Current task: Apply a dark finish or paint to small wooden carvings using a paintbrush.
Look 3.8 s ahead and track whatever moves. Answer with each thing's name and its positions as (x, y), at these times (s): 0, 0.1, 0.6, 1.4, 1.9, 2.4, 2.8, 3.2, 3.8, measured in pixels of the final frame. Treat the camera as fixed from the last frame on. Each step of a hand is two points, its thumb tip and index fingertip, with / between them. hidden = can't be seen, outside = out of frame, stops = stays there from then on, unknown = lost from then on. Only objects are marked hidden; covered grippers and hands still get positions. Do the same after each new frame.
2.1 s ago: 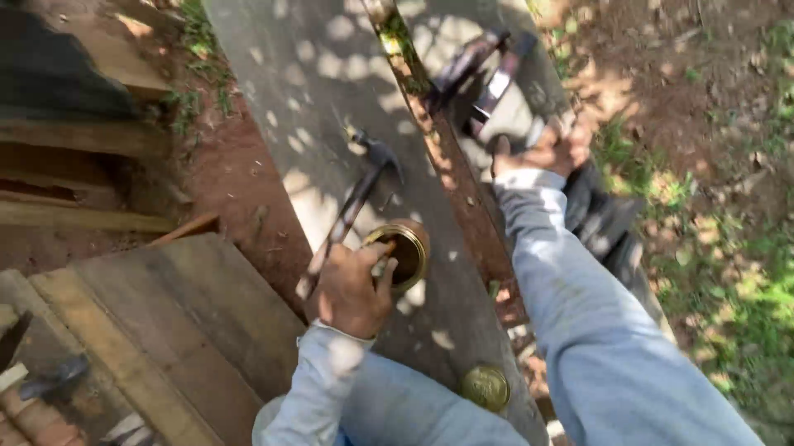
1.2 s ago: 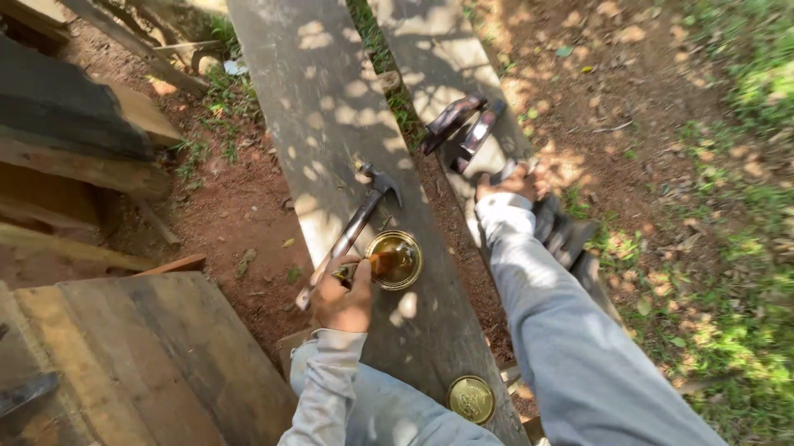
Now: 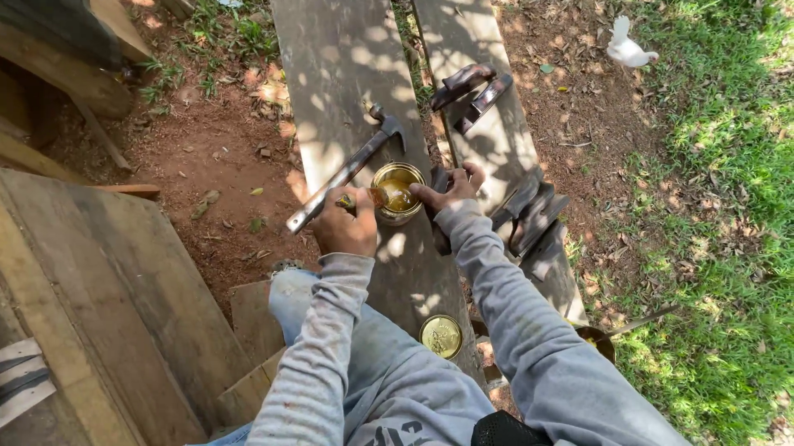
orange-handled paintbrush: (371, 198) (372, 199) (386, 218) (342, 218) (337, 225) (335, 221) (320, 229) (301, 308) (272, 351)
dark curved wooden carving: (440, 208) (440, 208) (438, 209) (444, 232) (444, 248) (444, 264) (448, 277) (408, 278) (402, 296)
left hand: (365, 193)/(360, 200) (366, 194)/(362, 201) (392, 226)/(392, 225) (329, 216)/(331, 221) (315, 225)/(316, 231) (312, 226)/(316, 229) (286, 239)/(297, 239) (267, 306)/(277, 305) (250, 344)/(261, 346)
right hand: (414, 187)/(446, 176) (414, 186)/(445, 176) (420, 181)/(442, 182) (442, 214)/(439, 207) (442, 247)/(459, 230) (466, 255)/(464, 248) (472, 277)/(476, 283) (413, 275)/(420, 287) (392, 291)/(393, 303)

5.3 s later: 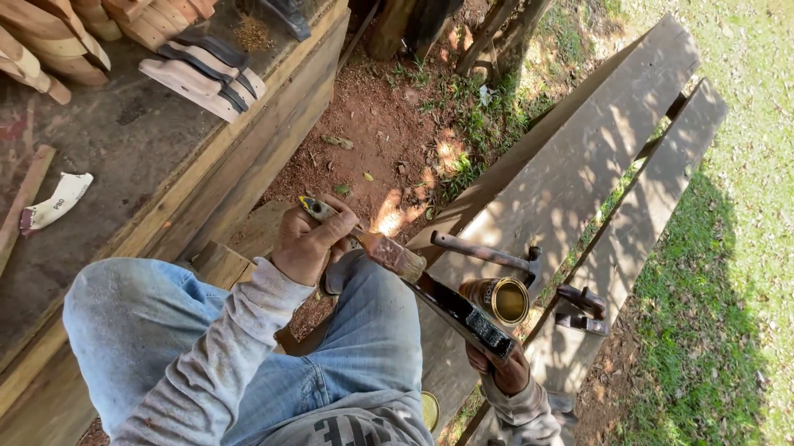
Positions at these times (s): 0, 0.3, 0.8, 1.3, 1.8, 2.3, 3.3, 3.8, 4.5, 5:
orange-handled paintbrush: (367, 240) (353, 233) (380, 275) (309, 220) (306, 228) (294, 234) (305, 230) (313, 232) (343, 233) (324, 242)
dark curved wooden carving: (462, 315) (452, 308) (424, 287) (388, 258) (371, 241) (357, 249) (366, 264) (371, 266) (371, 267) (373, 272)
left hand: (352, 222)/(353, 221) (335, 215)/(334, 214) (368, 259)/(367, 263) (300, 202)/(302, 218) (298, 214)/(300, 228) (282, 209)/(282, 217) (293, 209)/(293, 218) (294, 206)/(296, 216) (331, 218)/(335, 222) (311, 218)/(313, 226)
right hand: (492, 348)/(471, 323) (482, 345)/(465, 316) (440, 310)/(431, 303) (412, 269)/(408, 272) (393, 269)/(398, 238) (386, 280)/(389, 251) (388, 276)/(398, 256) (394, 271)/(406, 256) (385, 274)/(412, 268) (399, 275)/(419, 267)

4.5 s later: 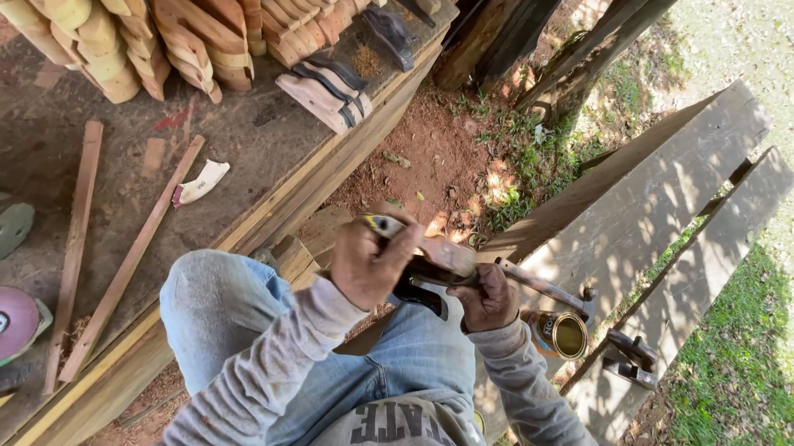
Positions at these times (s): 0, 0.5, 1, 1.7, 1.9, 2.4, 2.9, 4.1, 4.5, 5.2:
orange-handled paintbrush: (424, 247) (398, 251) (402, 255) (339, 230) (383, 258) (330, 233) (335, 227) (401, 258) (353, 235) (387, 276)
dark curved wooden carving: (428, 278) (427, 283) (437, 280) (447, 274) (454, 271) (453, 266) (446, 260) (446, 280) (435, 269) (408, 265)
left hand: (416, 231)/(417, 235) (390, 227)/(389, 234) (405, 243)/(402, 248) (336, 219)/(336, 227) (366, 244)/(368, 251) (321, 224)/(324, 228) (321, 216)/(322, 218) (391, 242)/(394, 247) (345, 218)/(344, 223) (378, 279)/(383, 275)
right hand: (442, 287)/(466, 284) (453, 289)/(471, 284) (457, 289)/(471, 275) (491, 281)/(495, 279) (494, 275)/(498, 277) (494, 268)/(476, 256) (479, 288)/(469, 266) (462, 292)/(455, 279) (468, 298)/(457, 282) (438, 300)/(418, 301)

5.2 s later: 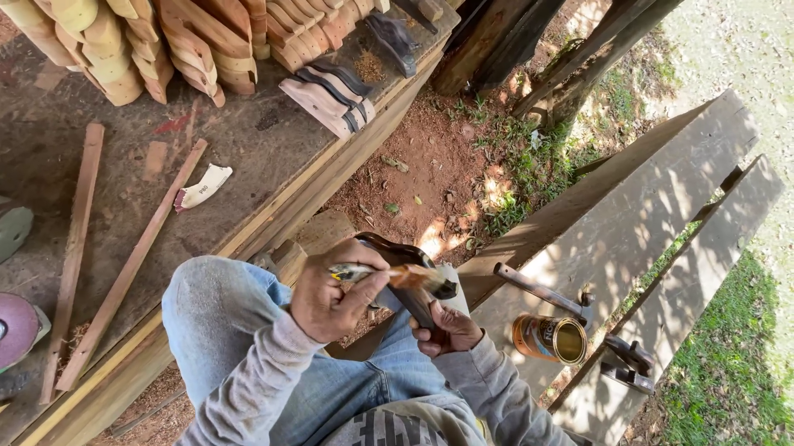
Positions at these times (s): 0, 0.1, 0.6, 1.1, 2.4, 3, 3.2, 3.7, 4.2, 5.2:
orange-handled paintbrush: (395, 275) (393, 274) (396, 272) (377, 256) (332, 232) (355, 239) (394, 277) (348, 248) (379, 274) (402, 284)
dark curved wooden carving: (408, 266) (406, 263) (409, 264) (421, 277) (429, 274) (417, 283) (410, 276) (418, 275) (415, 269) (502, 350)
left hand: (385, 278)/(390, 273) (387, 280)/(390, 274) (389, 273)/(391, 269) (366, 252)/(364, 252) (322, 232)/(321, 223) (358, 239)/(356, 239) (383, 269)/(383, 264) (351, 254)/(349, 252) (370, 275)/(368, 272) (384, 282)/(382, 274)
right hand: (438, 301)/(417, 302) (438, 301)/(416, 301) (437, 301)/(424, 308) (447, 310)/(432, 321) (448, 311)/(432, 321) (439, 313)/(427, 330) (439, 309)/(425, 327) (445, 302)/(427, 317) (443, 300)/(439, 324) (515, 369)/(519, 372)

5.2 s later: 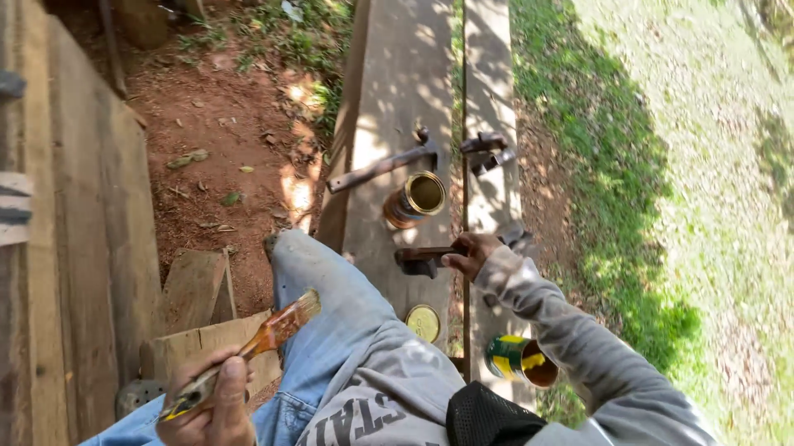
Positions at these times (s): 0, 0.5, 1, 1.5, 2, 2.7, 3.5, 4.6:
orange-handled paintbrush: (258, 342) (389, 282) (460, 252) (475, 253) (473, 263) (443, 243) (398, 250) (435, 246)
dark curved wooden carving: (426, 258) (435, 261) (441, 260) (447, 258) (452, 254) (455, 249) (439, 251) (434, 244)
left hand: (233, 366)/(230, 355) (387, 310)/(387, 295) (450, 271)/(465, 269) (463, 275)/(479, 269) (460, 283)/(476, 274) (432, 254)/(432, 241) (386, 244)/(382, 248) (439, 267)/(438, 259)
right hand: (446, 263)/(452, 260) (445, 263)/(457, 260) (440, 258)/(443, 252) (446, 254)/(453, 257) (454, 250)/(453, 245) (471, 241)/(465, 246) (456, 239)/(452, 247) (450, 233)/(443, 242)

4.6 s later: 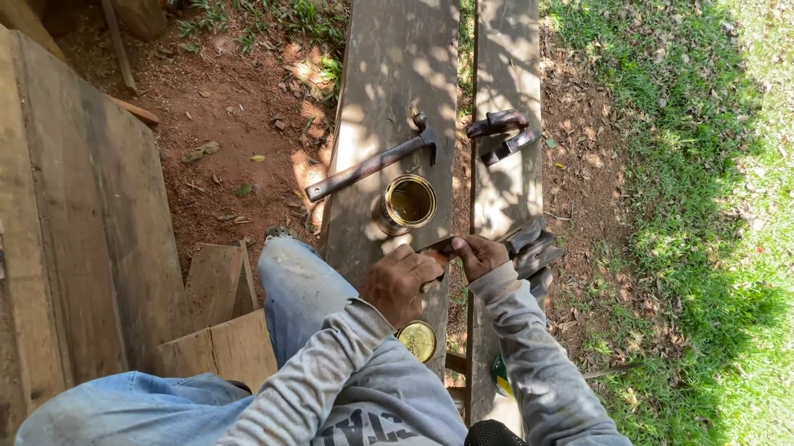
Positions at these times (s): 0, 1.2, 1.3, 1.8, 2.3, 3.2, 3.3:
left hand: (438, 282)/(436, 275) (429, 277)/(429, 266) (423, 276)/(425, 265) (442, 273)/(441, 262) (450, 263)/(449, 252) (445, 280)/(441, 269) (449, 276)/(444, 265)
right hand: (456, 238)/(451, 247) (461, 252)/(464, 278) (461, 253)/(464, 279) (457, 247)/(459, 278) (457, 250)/(456, 279) (459, 245)/(454, 272) (459, 245)/(454, 272)

